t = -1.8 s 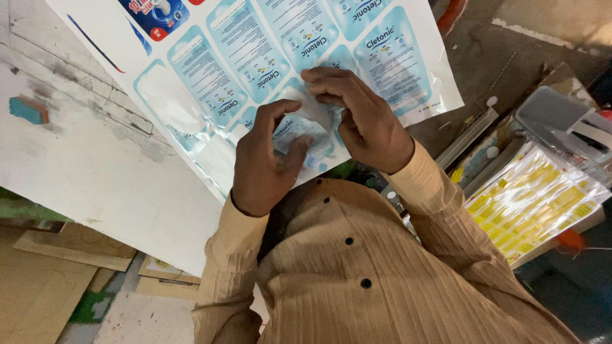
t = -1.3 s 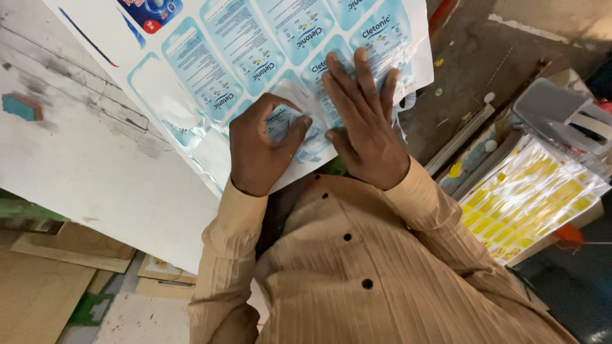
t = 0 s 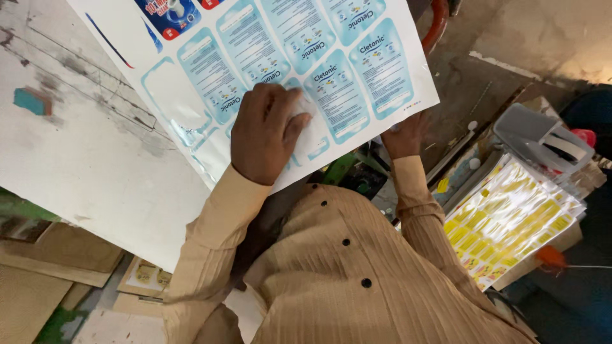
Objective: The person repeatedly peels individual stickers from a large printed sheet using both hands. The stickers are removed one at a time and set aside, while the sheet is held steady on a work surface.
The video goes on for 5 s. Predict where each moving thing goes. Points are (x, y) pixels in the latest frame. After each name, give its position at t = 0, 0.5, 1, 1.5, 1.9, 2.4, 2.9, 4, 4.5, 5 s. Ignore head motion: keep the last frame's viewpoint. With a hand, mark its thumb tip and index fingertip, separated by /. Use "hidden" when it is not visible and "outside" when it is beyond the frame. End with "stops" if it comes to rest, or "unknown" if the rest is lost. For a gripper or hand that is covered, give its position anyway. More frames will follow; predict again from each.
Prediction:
large printed sticker sheet: (268, 53) (268, 53) (268, 53) (268, 53) (268, 53) (268, 53) (268, 53) (270, 77) (258, 76) (235, 68)
left hand: (305, 117)/(297, 94) (297, 91)/(293, 88) (301, 92)/(298, 81) (303, 91)/(298, 87) (294, 107)/(291, 100) (313, 188)/(323, 184) (222, 172)/(224, 166) (329, 170)/(328, 145) (328, 164)/(329, 157) (308, 131)/(292, 110)
right hand: (371, 101)/(402, 69) (361, 139)/(362, 130) (356, 150)/(351, 145) (330, 150)/(332, 126) (321, 107)/(311, 67) (379, 155)/(366, 153) (384, 106)/(385, 103) (338, 170)/(330, 157) (337, 175)/(324, 170) (305, 181)/(318, 150)

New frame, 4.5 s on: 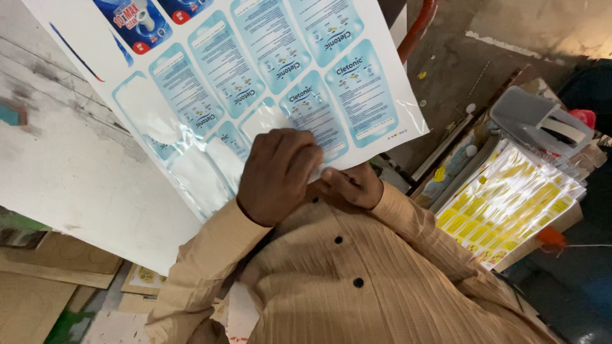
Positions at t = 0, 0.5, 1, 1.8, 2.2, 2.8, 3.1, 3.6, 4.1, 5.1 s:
large printed sticker sheet: (239, 72) (211, 64) (211, 64) (211, 64) (211, 64) (211, 64) (211, 64) (211, 64) (211, 64) (221, 102)
narrow light blue sticker strip: (302, 115) (302, 115) (302, 115) (241, 121) (211, 115) (213, 128) (245, 145) (446, 113) hidden hidden
left hand: (314, 162)/(314, 155) (292, 128)/(273, 107) (269, 150)/(265, 141) (278, 138)/(277, 111) (265, 104)/(252, 102) (263, 139)/(254, 135) (291, 167)/(262, 142) (266, 146)/(259, 118) (273, 142)/(268, 115) (290, 161)/(272, 129)
right hand: (326, 172)/(312, 167) (291, 182)/(302, 149) (285, 129)/(290, 118) (287, 135)/(292, 128) (275, 153)/(288, 85) (278, 137)/(274, 98) (295, 123)/(281, 109) (431, 101)/(412, 92) (354, 126)/(366, 102) (354, 129)/(334, 116)

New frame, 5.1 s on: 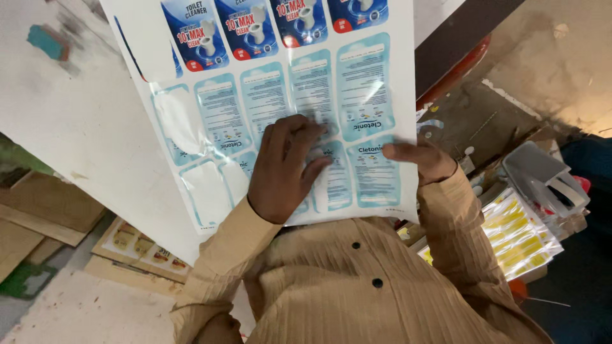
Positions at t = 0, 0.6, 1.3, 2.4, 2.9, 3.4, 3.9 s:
large printed sticker sheet: (271, 91) (340, 38) (335, 25) (303, 44) stops
wide light blue sticker piece: (336, 175) (336, 175) (336, 175) (336, 175) (326, 124) (309, 139) (301, 151)
left hand: (327, 163)/(322, 130) (333, 143)/(320, 121) (333, 127)/(329, 118) (324, 118)/(320, 115) (325, 115)/(315, 111) (307, 155)/(305, 103) (300, 156)/(297, 139)
right hand: (389, 148)/(368, 130) (377, 173)/(354, 127) (377, 164)/(353, 130) (316, 159)/(354, 95) (314, 164)/(355, 95) stops

